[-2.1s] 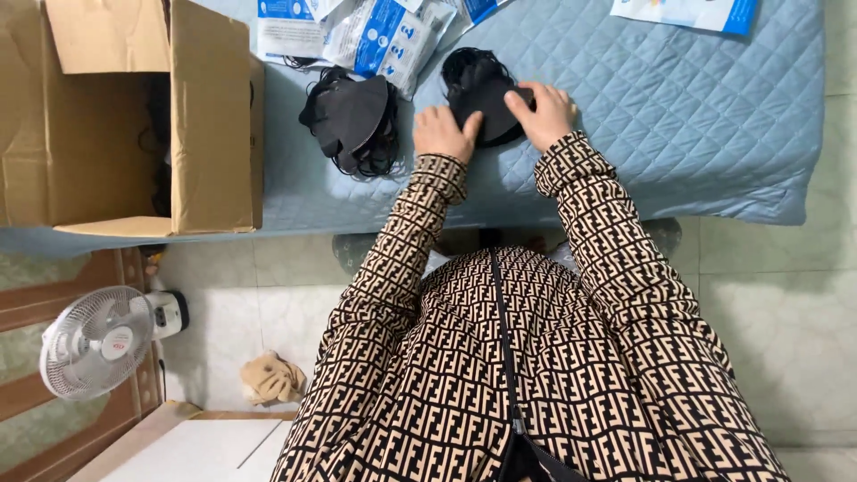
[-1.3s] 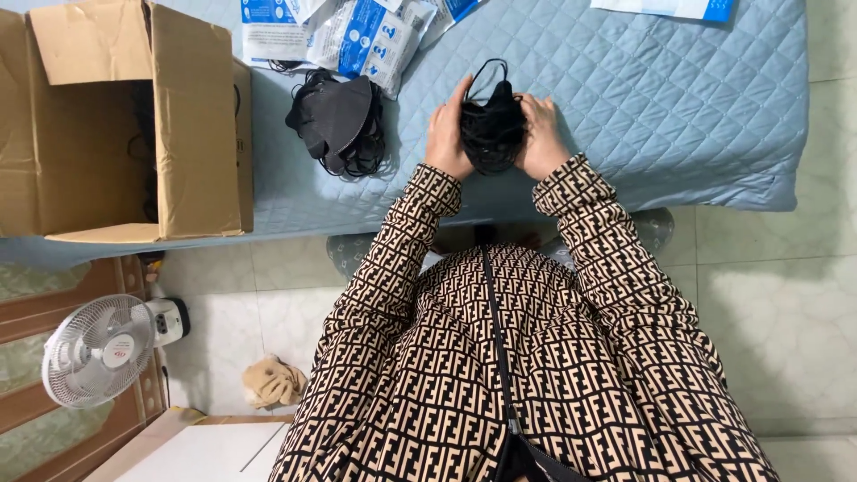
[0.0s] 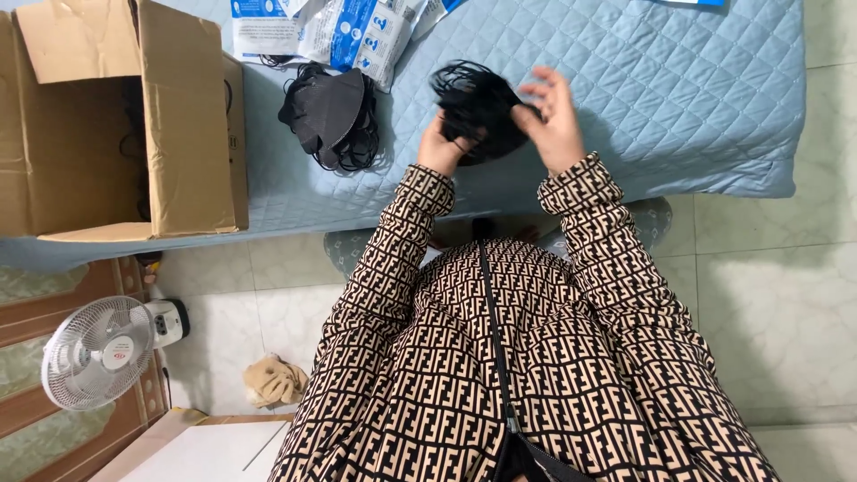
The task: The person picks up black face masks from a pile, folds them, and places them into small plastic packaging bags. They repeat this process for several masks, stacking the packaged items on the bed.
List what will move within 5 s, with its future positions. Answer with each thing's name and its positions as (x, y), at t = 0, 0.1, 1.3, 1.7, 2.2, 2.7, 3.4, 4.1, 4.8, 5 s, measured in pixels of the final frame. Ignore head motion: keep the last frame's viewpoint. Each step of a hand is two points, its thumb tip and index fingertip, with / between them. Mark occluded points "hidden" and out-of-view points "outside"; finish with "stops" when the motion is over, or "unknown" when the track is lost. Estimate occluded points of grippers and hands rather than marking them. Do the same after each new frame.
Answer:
white and blue plastic mask bag: hidden hidden hidden hidden hidden outside outside outside (601, 45) (587, 61)
left hand: (486, 133)/(471, 107) (480, 123)/(462, 103) (477, 150)/(465, 61) (483, 128)/(469, 106) (463, 117)/(452, 102) (461, 116)/(450, 99) (464, 119)/(452, 100) (461, 120)/(448, 102) (460, 111)/(449, 98) (461, 113)/(450, 103)
right hand: (514, 108)/(532, 77) (518, 101)/(548, 66) (499, 129)/(506, 104) (490, 126)/(500, 101) (520, 13)/outside outside (593, 14)/outside (569, 21)/(577, 1) (562, 90)/(569, 91) (562, 92)/(568, 123)

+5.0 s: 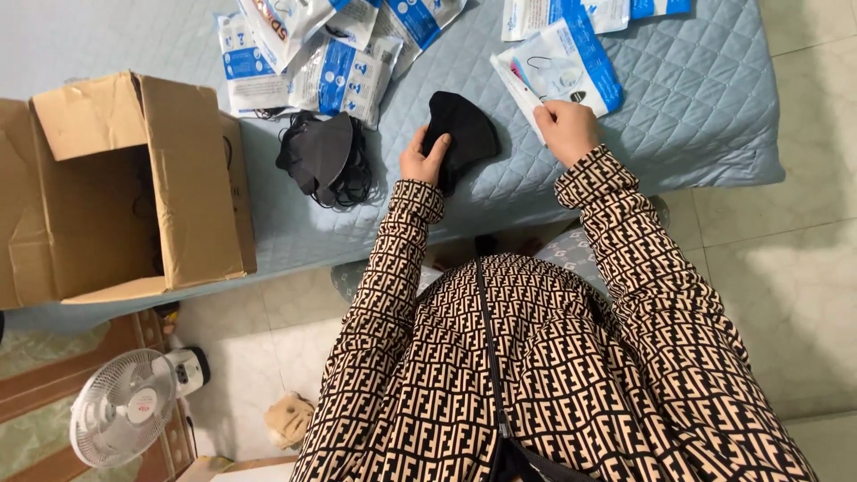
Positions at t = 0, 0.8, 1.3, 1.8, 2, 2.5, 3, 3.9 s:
thick stack of black masks: (462, 134) (482, 139) (464, 132) (473, 142) (472, 149) (469, 161) (478, 170) (467, 190)
white and blue plastic mask bag: (558, 72) (543, 96) (541, 94) (533, 98) (520, 98) (512, 92) (519, 98) (522, 111)
left hand: (448, 135)/(437, 127) (480, 138)/(459, 133) (450, 137)/(423, 116) (469, 152)/(446, 124) (468, 154)/(453, 127) (465, 144)/(456, 121) (468, 144)/(469, 132) (467, 158)/(468, 132)
right hand: (541, 103)/(551, 131) (508, 159)/(511, 156) (503, 144)/(513, 144) (494, 145)/(505, 146) (490, 147)/(500, 151) (479, 143)/(494, 147) (481, 127)/(491, 131) (461, 154)/(473, 156)

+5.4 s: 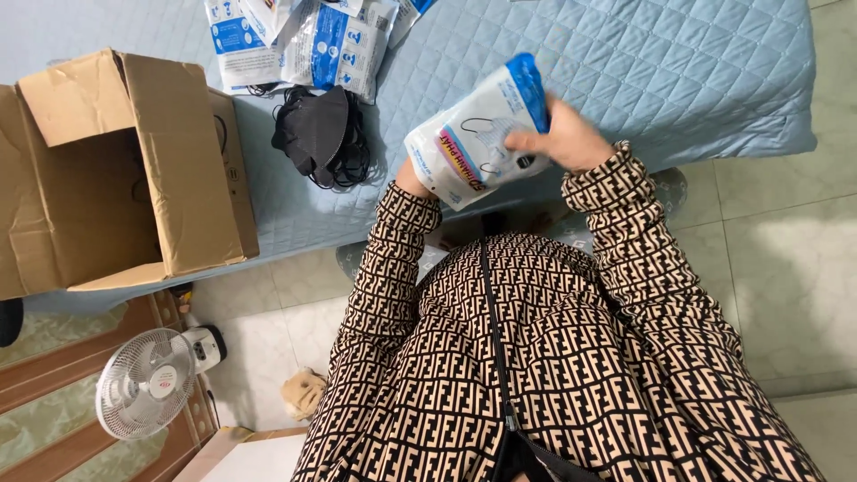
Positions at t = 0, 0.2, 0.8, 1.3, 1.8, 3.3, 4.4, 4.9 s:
white and blue plastic mask bag: (479, 133) (482, 127) (488, 131) (499, 125) (448, 107) hidden hidden hidden
left hand: (458, 145)/(446, 119) (451, 145)/(435, 117) (442, 137)/(460, 143) (458, 145)/(435, 124) (415, 114)/(417, 115) (289, 79)/(284, 68) (249, 135)/(223, 113) (283, 109)/(285, 117)
right hand: (511, 146)/(514, 109) (507, 139)/(513, 119) (513, 140)/(520, 122) (517, 130)/(520, 117) (541, 81)/(539, 72) (519, 91)/(514, 83) stops

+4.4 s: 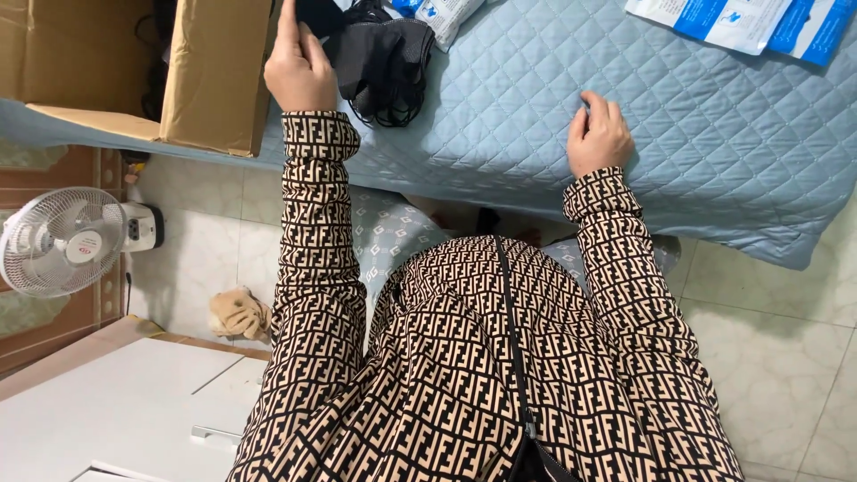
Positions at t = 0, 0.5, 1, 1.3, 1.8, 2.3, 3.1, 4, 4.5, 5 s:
thin bunch of black masks: (319, 16) (328, 7) outside outside (285, 64) (592, 110) (589, 127) (577, 88) (554, 94) (554, 94)
left hand: (302, 31)/outside (338, 20)/(336, 30) (367, 35)/(349, 31) (334, 15)/outside (274, 72)/(267, 52) (518, 157)/(545, 140) (545, 178)/(544, 138) (514, 103)/(522, 69) (475, 72)/(494, 58) (391, 53)/(404, 26)
right hand: (585, 113)/(585, 95) (584, 112)/(585, 95) (582, 112)/(582, 96) (582, 112)/(583, 95) (581, 115)/(579, 101) (559, 135)/(533, 131) (566, 157)/(559, 145) (536, 174)/(530, 157) (711, 455)/(550, 451) (653, 395)/(585, 371)

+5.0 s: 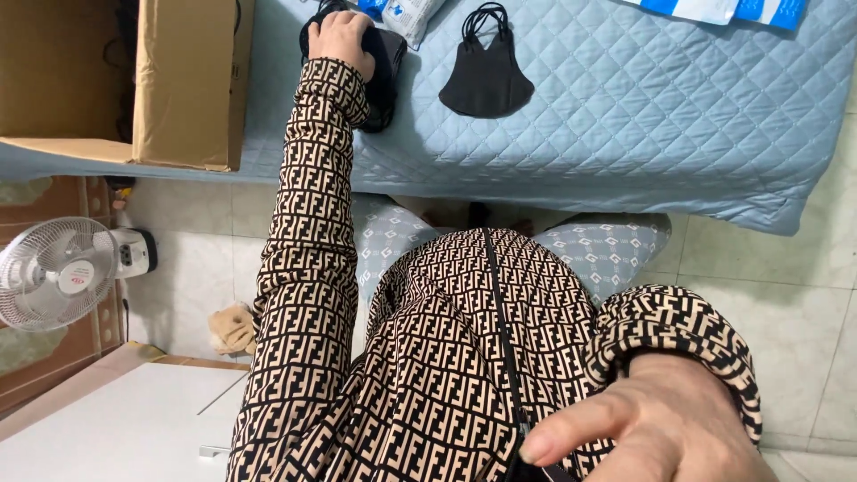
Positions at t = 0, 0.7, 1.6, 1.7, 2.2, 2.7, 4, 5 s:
bunch of black masks: hidden (391, 62) (557, 95) (544, 104) (533, 141) (592, 115) (560, 115) (565, 116)
left hand: (359, 52)/(369, 23) (364, 41)/(363, 34) (510, 130)/(509, 99) (521, 138)/(518, 92) (507, 143)/(518, 119) (471, 69)/(485, 34) (548, 149)/(544, 104) (485, 105)/(493, 78)
right hand: (629, 369)/(558, 350) (493, 149)/(474, 131) (572, 118)/(560, 136) (554, 127)/(547, 147) (555, 142)/(550, 157) (626, 123)/(609, 127) (563, 129)/(558, 148) (597, 124)/(588, 132)

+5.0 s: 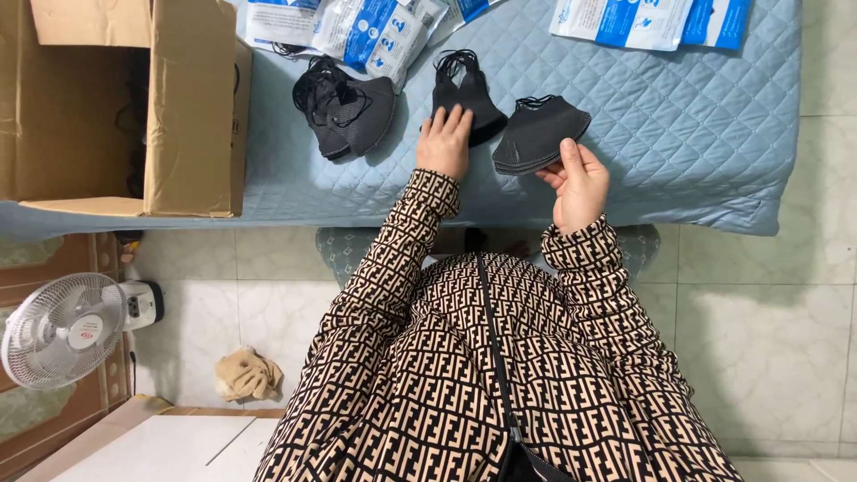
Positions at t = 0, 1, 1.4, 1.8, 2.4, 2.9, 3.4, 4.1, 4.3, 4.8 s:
bunch of black masks: (538, 135) (528, 134) (539, 136) (534, 140) (535, 138) (537, 139) (527, 116) (478, 106) (477, 106) (466, 102)
left hand: (466, 131)/(471, 107) (432, 97)/(425, 78) (469, 122)/(476, 103) (505, 144)/(498, 117) (429, 82)/(425, 50) (473, 132)/(463, 115) (509, 126)/(530, 108) (471, 126)/(447, 84) (467, 124)/(447, 82) (366, 99)/(360, 87)
right hand: (568, 140)/(561, 148) (556, 149)/(553, 146) (564, 143)/(565, 152) (554, 145)/(552, 153) (562, 144)/(557, 141) (565, 145)/(557, 139) (535, 135)/(546, 115) (481, 133)/(499, 88) (476, 145)/(500, 85) (471, 145)/(502, 78)

